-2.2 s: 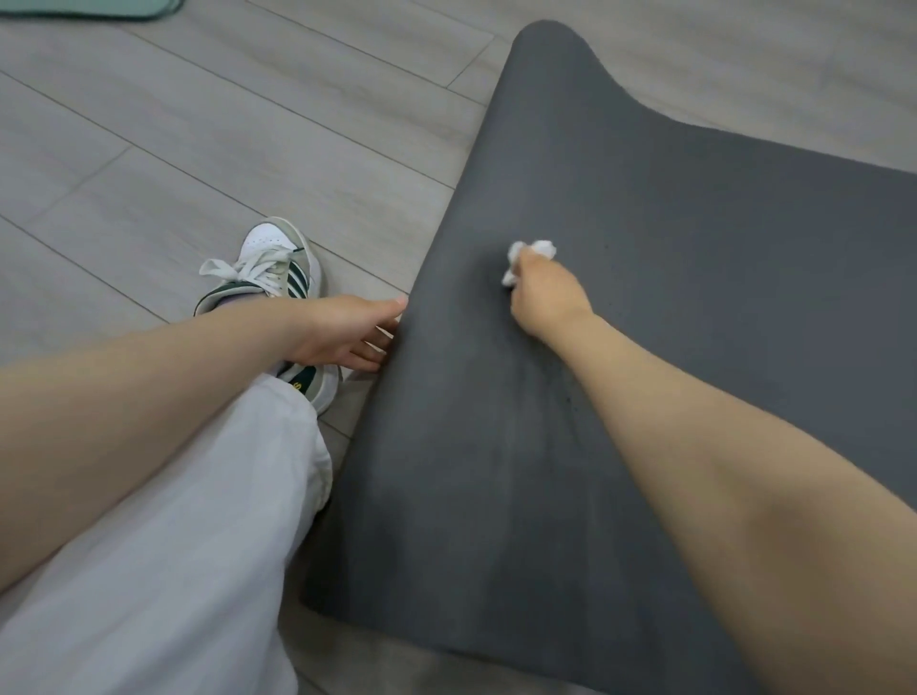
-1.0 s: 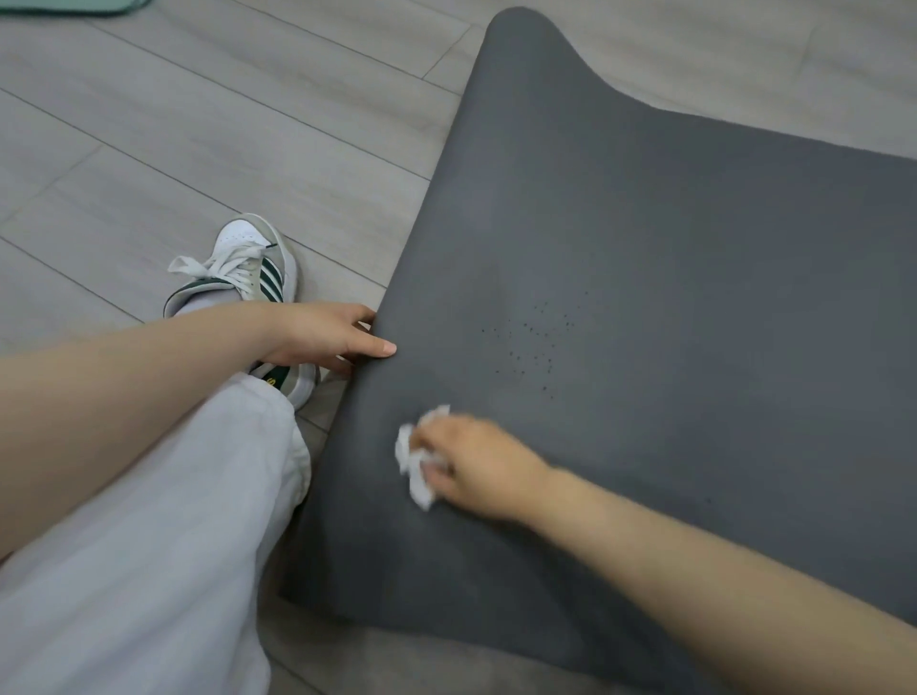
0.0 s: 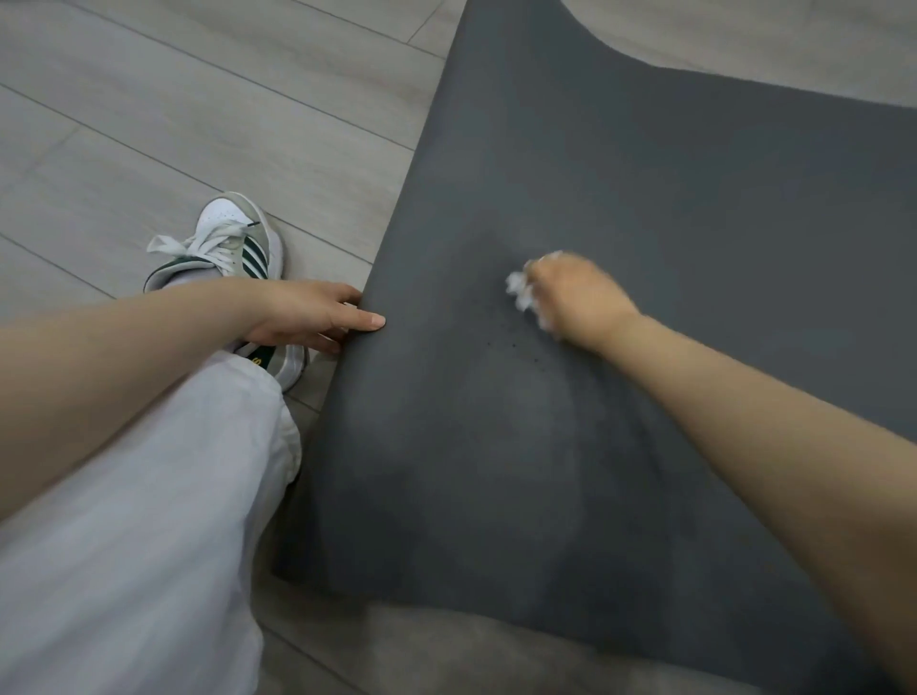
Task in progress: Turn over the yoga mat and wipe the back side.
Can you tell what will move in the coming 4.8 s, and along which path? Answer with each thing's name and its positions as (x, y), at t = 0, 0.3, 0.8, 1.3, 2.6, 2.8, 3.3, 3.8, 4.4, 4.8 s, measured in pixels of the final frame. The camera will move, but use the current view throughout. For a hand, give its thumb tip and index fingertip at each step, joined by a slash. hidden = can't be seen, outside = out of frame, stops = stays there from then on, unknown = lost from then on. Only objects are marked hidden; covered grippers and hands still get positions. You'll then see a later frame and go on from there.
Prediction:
crumpled white wipe: (524, 289) (476, 475) (559, 309) (632, 274) (651, 294) (637, 587) (692, 267) (660, 558) (652, 685) (685, 626)
left hand: (390, 329)/(392, 320) (417, 317)/(397, 281) (434, 380)/(462, 311) (435, 380)/(462, 310) (442, 402)/(477, 379) (437, 401)/(468, 378) (443, 401)/(485, 378) (449, 411)/(490, 378) (409, 498)/(376, 422) (365, 516)/(279, 543)
right hand: (534, 294)/(531, 294) (491, 494)/(491, 491) (573, 316)/(572, 322) (627, 271)/(633, 273) (653, 299)/(660, 295) (647, 608)/(640, 598) (699, 283)/(712, 266) (666, 579)/(668, 590) (672, 668)/(658, 654) (678, 665)/(678, 606)

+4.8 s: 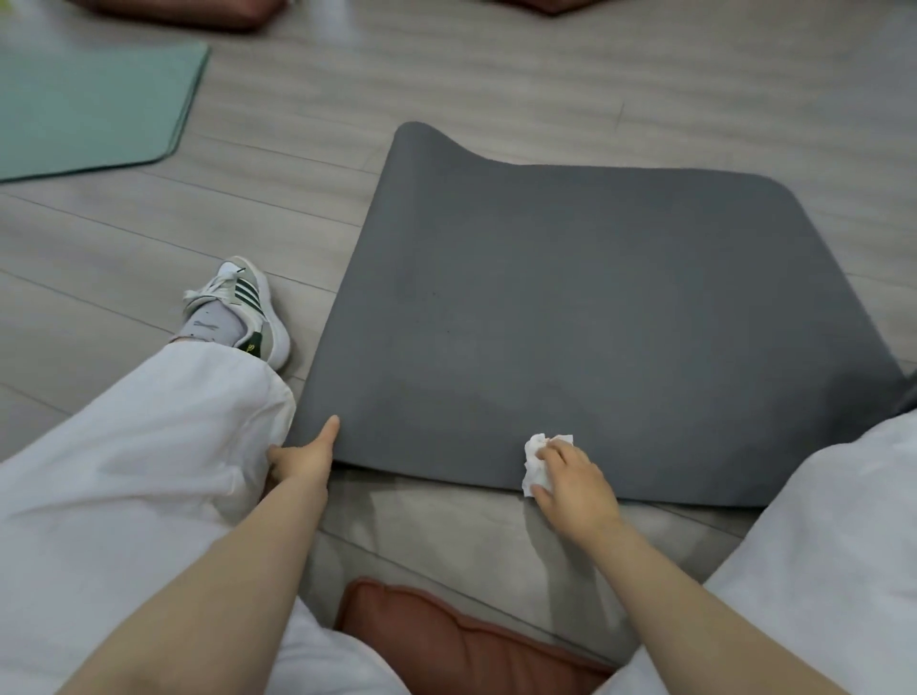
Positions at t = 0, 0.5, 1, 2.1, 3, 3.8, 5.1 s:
dark gray yoga mat: (587, 318) (587, 318) (576, 311) (468, 330) (443, 304) stops
crumpled white wipe: (542, 460) (544, 457) (519, 419) (398, 422) (418, 326) (398, 336) (478, 362)
left hand: (337, 415)/(285, 453) (363, 403)/(300, 412) (329, 320)/(279, 293) (265, 340)/(231, 276) (390, 395)/(391, 377) (397, 385)/(395, 365) (387, 392)/(394, 362)
right hand: (537, 481)/(539, 452) (519, 508)/(537, 457) (514, 455)/(510, 417) (399, 424)/(398, 414) (428, 334)/(423, 324) (408, 355)/(407, 348) (474, 384)/(468, 380)

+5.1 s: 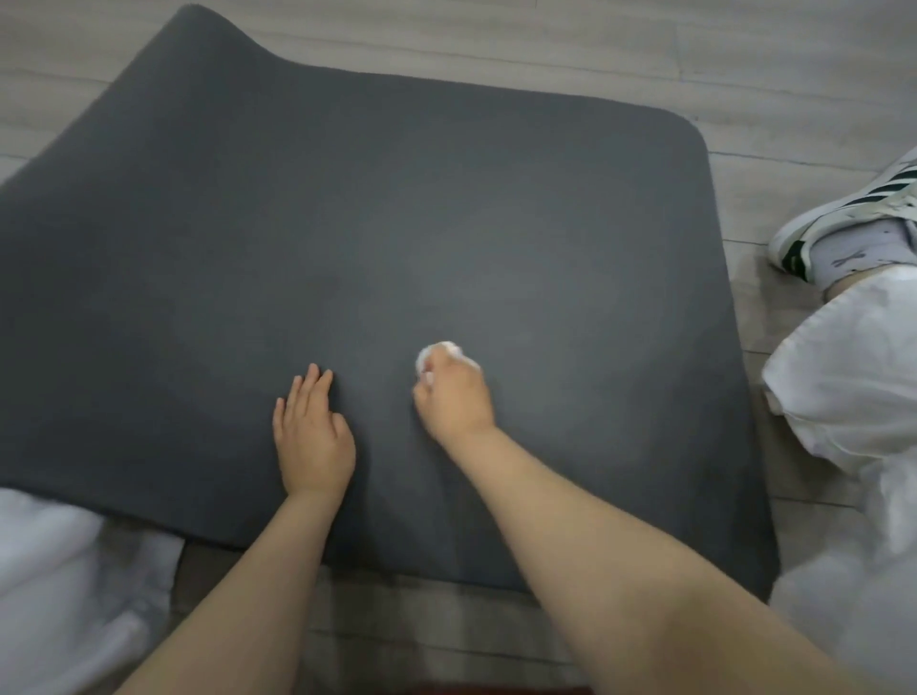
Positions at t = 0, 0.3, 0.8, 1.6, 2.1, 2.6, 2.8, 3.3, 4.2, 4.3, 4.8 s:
crumpled white wipe: (436, 357) (491, 375) (462, 390) (466, 421) (728, 454) (384, 466) (384, 463) (581, 478) (377, 519) (456, 513) (444, 517)
left hand: (323, 418)/(323, 376) (320, 417)/(323, 381) (315, 417)/(321, 380) (316, 411)/(323, 380) (333, 412)/(328, 380) (334, 418)/(329, 383) (335, 421)/(329, 385) (339, 426)/(331, 390) (338, 420)/(331, 386) (340, 426)/(331, 388) (342, 428)/(331, 390)
right hand: (436, 387)/(427, 382) (502, 386)/(512, 382) (462, 422)/(452, 409) (461, 440)/(479, 441) (725, 457)/(759, 464) (363, 512)/(363, 481) (392, 510)/(381, 483) (594, 484)/(601, 474) (394, 554)/(389, 535) (479, 538)/(463, 530) (461, 534)/(462, 527)

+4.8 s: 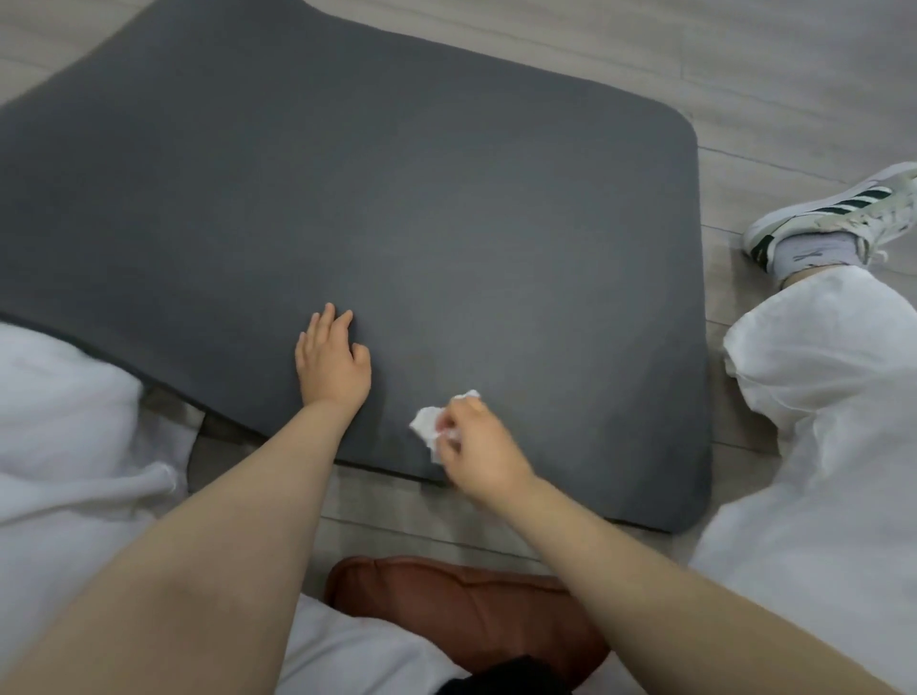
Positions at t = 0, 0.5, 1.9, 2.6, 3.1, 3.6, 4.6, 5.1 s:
crumpled white wipe: (436, 424) (585, 483) (636, 479) (422, 260) (419, 390) (455, 466) (530, 289) (559, 426)
left hand: (349, 345)/(341, 312) (349, 342)/(341, 311) (350, 343)/(342, 310) (327, 340)/(323, 305) (328, 340)/(323, 308) (329, 340)/(321, 309) (406, 357)/(380, 332) (457, 366)/(448, 334)
right hand: (450, 438)/(451, 434) (603, 499)/(606, 504) (658, 477)/(653, 483) (439, 270)/(430, 272) (449, 401)/(439, 402) (497, 486)/(483, 483) (537, 304)/(536, 294) (580, 432)/(562, 434)

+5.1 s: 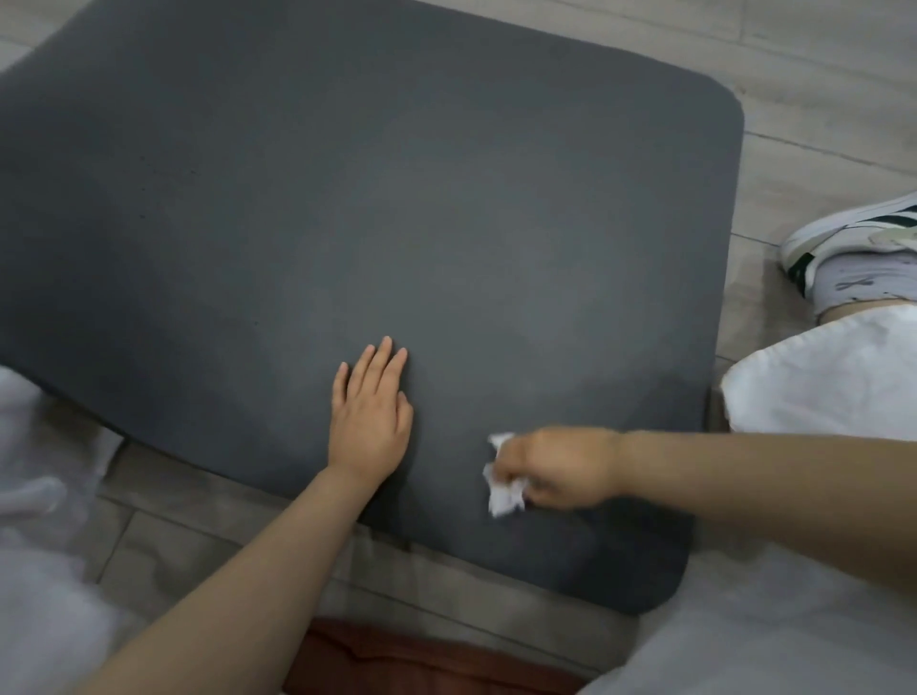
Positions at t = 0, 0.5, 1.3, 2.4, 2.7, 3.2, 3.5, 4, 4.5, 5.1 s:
crumpled white wipe: (503, 477) (611, 264) (658, 295) (678, 352) (670, 361) (627, 494) (613, 591) (484, 439) stops
left hand: (397, 395)/(398, 355) (396, 395)/(397, 354) (396, 394)/(396, 352) (395, 395)/(396, 352) (394, 395)/(394, 353) (396, 413)/(393, 368) (400, 518)/(405, 430) (295, 492)/(345, 427) (226, 446)/(258, 382) (168, 371)/(208, 354)
right hand: (525, 488)/(506, 487) (619, 283)/(614, 284) (666, 312)/(659, 309) (683, 361)/(689, 342) (675, 356)/(687, 352) (638, 508)/(645, 495) (624, 582)/(631, 573) (463, 508)/(483, 465) (457, 547)/(467, 453) (446, 520)/(458, 454)

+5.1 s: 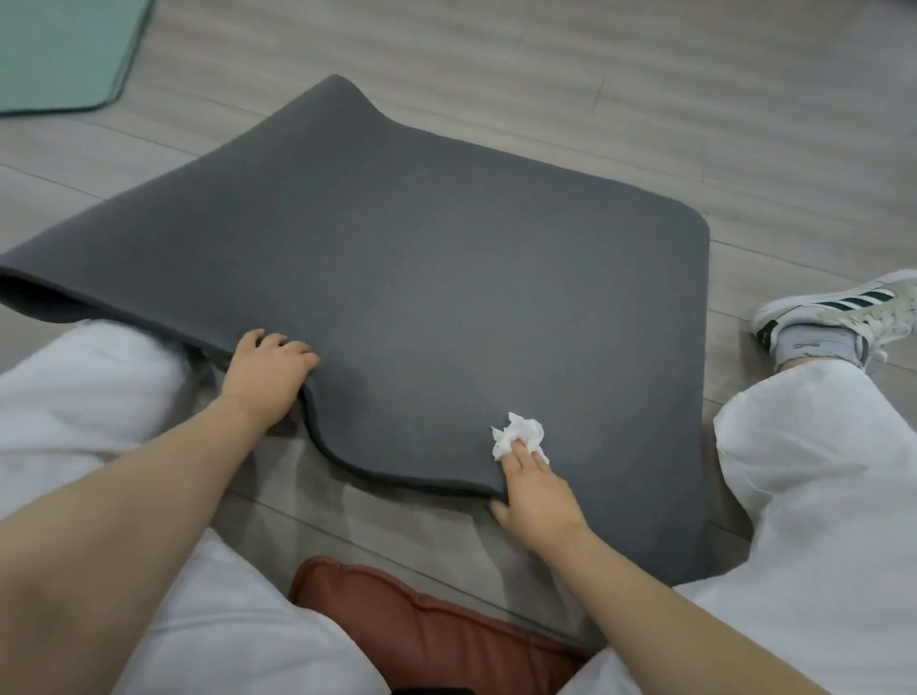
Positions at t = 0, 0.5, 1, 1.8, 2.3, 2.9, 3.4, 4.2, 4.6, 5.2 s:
dark gray yoga mat: (430, 308) (450, 298) (410, 276) (391, 282) (381, 276) (388, 274) (381, 255) (384, 259) (397, 276) (408, 289)
crumpled white wipe: (519, 437) (494, 436) (323, 357) (559, 364) (558, 357) (551, 340) (533, 290) (540, 330) (556, 344) (557, 346)
left hand: (289, 368)/(313, 362) (305, 289)/(328, 294) (215, 287)/(246, 274) (470, 439)/(460, 394) (514, 482)/(494, 413) (476, 443)/(495, 412) (463, 392)/(503, 350) (488, 446)/(520, 414) (410, 425)/(392, 395) (329, 427)/(264, 422)
right hand: (490, 506)/(500, 455) (469, 476)/(474, 456) (281, 397)/(311, 368) (581, 422)/(547, 378) (578, 415)/(570, 383) (564, 381)/(559, 378) (550, 315)/(533, 306) (558, 360)/(542, 354) (573, 392)/(548, 361) (569, 376)/(552, 363)

